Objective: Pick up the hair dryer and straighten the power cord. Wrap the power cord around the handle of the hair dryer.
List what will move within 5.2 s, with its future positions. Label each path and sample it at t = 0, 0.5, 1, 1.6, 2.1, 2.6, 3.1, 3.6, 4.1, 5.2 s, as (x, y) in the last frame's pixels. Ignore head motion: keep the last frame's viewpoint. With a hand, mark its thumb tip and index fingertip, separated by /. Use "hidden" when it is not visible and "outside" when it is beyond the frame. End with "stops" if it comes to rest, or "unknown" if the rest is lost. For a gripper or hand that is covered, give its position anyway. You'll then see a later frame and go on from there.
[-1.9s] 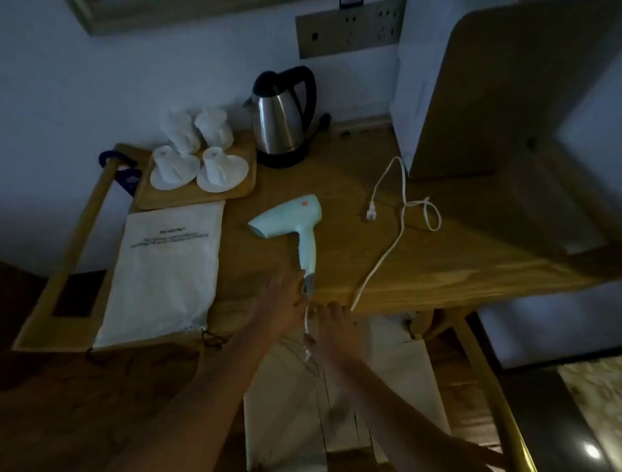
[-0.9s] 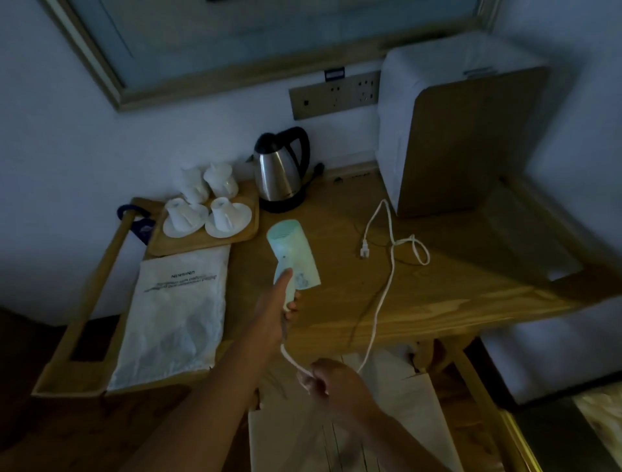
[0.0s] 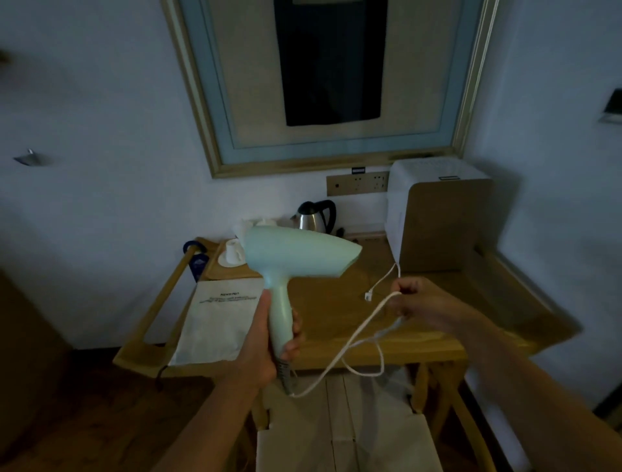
mint green hair dryer with white cord: (289, 261) (328, 282) (361, 287) (367, 305) (322, 279) (268, 262) (218, 268) (237, 285) (257, 270) (308, 275)
left hand: (274, 290)/(299, 316) (306, 301)/(325, 334) (326, 296)/(322, 296) (340, 313)/(328, 325) (313, 304)/(313, 325) (257, 279)/(277, 303) (214, 285)/(229, 305) (231, 301)/(249, 323) (255, 287)/(275, 313) (285, 301)/(295, 324)
right hand: (384, 304)/(393, 303) (388, 287)/(382, 291) (370, 267)/(361, 275) (340, 255)/(351, 262) (334, 295)/(324, 280) (365, 357)/(370, 367) (420, 320)/(406, 329) (419, 314)/(412, 319) (362, 359)/(359, 366) (327, 322)/(321, 340)

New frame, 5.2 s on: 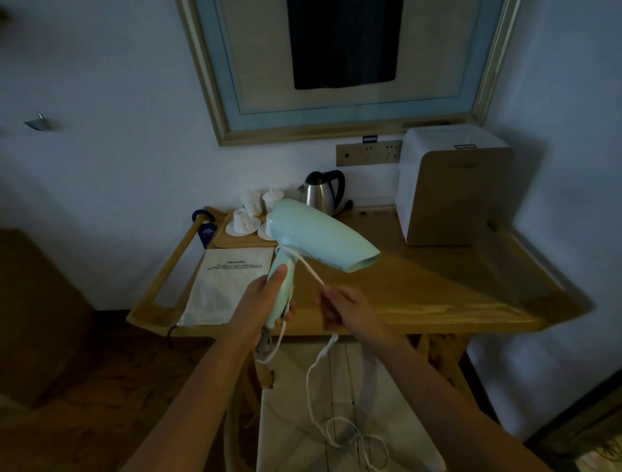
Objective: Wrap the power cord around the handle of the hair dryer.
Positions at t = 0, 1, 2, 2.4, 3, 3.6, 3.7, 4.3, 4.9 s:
mint green hair dryer with white cord: (306, 239) (340, 308) (332, 273) (320, 268) (257, 234) (242, 219) (247, 220) (300, 230) (322, 256)
left hand: (282, 265)/(293, 288) (313, 303)/(298, 324) (304, 283)/(314, 313) (293, 285)/(305, 303) (239, 260)/(255, 285) (225, 247)/(259, 274) (229, 243)/(247, 269) (273, 252)/(290, 276) (291, 268)/(302, 297)
right hand: (324, 286)/(316, 303) (362, 292)/(364, 296) (335, 333)/(330, 346) (366, 340)/(356, 341) (379, 288)/(381, 303) (368, 294)/(357, 308) (366, 310)/(360, 322) (336, 318)/(335, 301) (331, 334)/(331, 357)

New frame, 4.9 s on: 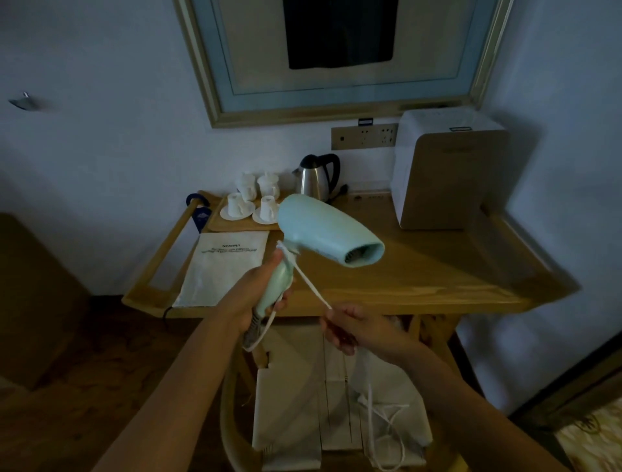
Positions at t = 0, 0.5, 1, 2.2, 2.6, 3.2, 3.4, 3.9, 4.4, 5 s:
mint green hair dryer with white cord: (314, 235) (359, 348) (328, 269) (359, 335) (362, 353) (344, 280) (347, 269) (361, 278) (317, 246) (382, 367)
left hand: (283, 247)/(294, 275) (313, 322)/(303, 333) (313, 294)/(304, 312) (310, 337)/(308, 330) (328, 360)/(320, 350) (318, 293)/(320, 324) (321, 282)/(324, 319) (327, 290)/(329, 315) (299, 270)/(306, 307) (347, 355)/(329, 349)
right hand: (322, 310)/(322, 331) (351, 276)/(350, 288) (315, 286)/(314, 300) unknown

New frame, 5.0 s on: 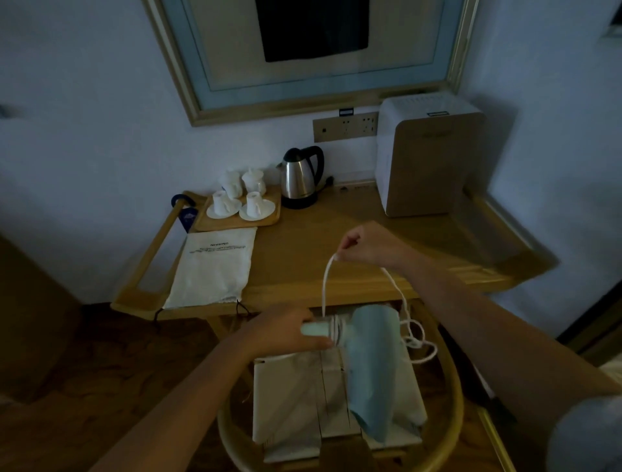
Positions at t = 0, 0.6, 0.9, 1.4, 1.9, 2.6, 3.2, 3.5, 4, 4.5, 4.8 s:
mint green hair dryer with white cord: (367, 349) (313, 275) (315, 258) (294, 233) (358, 340) (319, 270) (259, 206) (221, 201) (314, 237) (313, 244) (373, 355)
left hand: (333, 341)/(316, 337) (292, 293)/(290, 306) (290, 278)/(296, 304) (273, 257)/(288, 288) (307, 330)/(298, 327) (297, 291)/(290, 303) (241, 242)/(255, 270) (208, 232)/(222, 257) (285, 265)/(292, 293) (287, 281)/(288, 298) (312, 358)/(317, 335)
right hand: (332, 259)/(335, 257) (327, 294)/(327, 293) (323, 316)/(318, 327) (339, 331)/(333, 342) (351, 281)/(349, 289) (322, 297)/(323, 307) (360, 356)/(357, 354) (370, 373)/(371, 365) (306, 298)/(293, 291) (342, 330)/(344, 341) (341, 286)/(345, 290)

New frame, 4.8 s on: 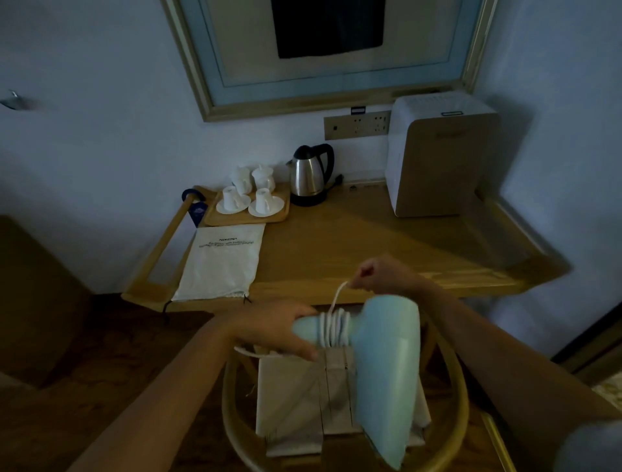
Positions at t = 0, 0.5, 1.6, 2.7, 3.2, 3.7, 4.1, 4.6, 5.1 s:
mint green hair dryer with white cord: (380, 354) (350, 296) (309, 230) (332, 275) (331, 268) (321, 260) (285, 225) (276, 209) (321, 241)
left hand: (319, 354)/(324, 332) (324, 318)/(315, 322) (277, 255)/(290, 285) (299, 292)/(301, 304) (298, 274)/(299, 304) (290, 274)/(292, 301) (254, 246)/(264, 274) (241, 233)/(254, 258) (290, 270)/(292, 289)
right hand: (349, 284)/(353, 288) (332, 289)/(333, 292) (353, 323)/(349, 342) (320, 293)/(325, 300) (314, 325)/(310, 319) (344, 317)/(344, 324) (371, 338)/(383, 363) (381, 336)/(385, 333) (319, 295)/(317, 310)

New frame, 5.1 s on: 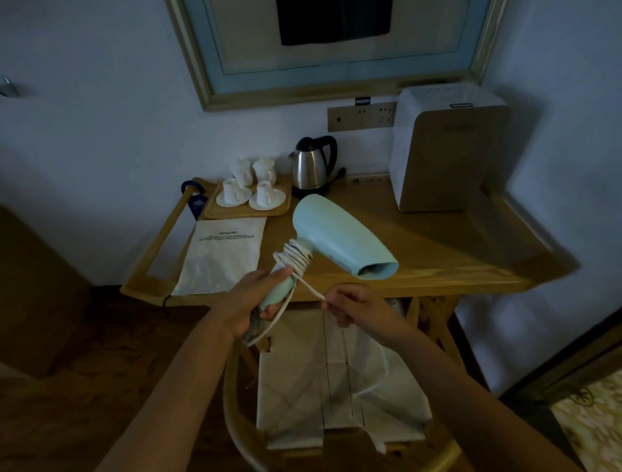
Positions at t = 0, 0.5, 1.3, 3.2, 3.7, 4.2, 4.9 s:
mint green hair dryer with white cord: (328, 238) (325, 251) (338, 275) (381, 301) (391, 344) (353, 281) (345, 283)
left hand: (295, 268)/(296, 288) (293, 284)/(282, 299) (316, 314)/(304, 321) (316, 322)/(320, 317) (360, 353)/(350, 333) (329, 308)/(316, 311) (316, 309)/(314, 322)
right hand: (324, 294)/(322, 310) (350, 303)/(354, 311) (333, 302)/(335, 310) unknown

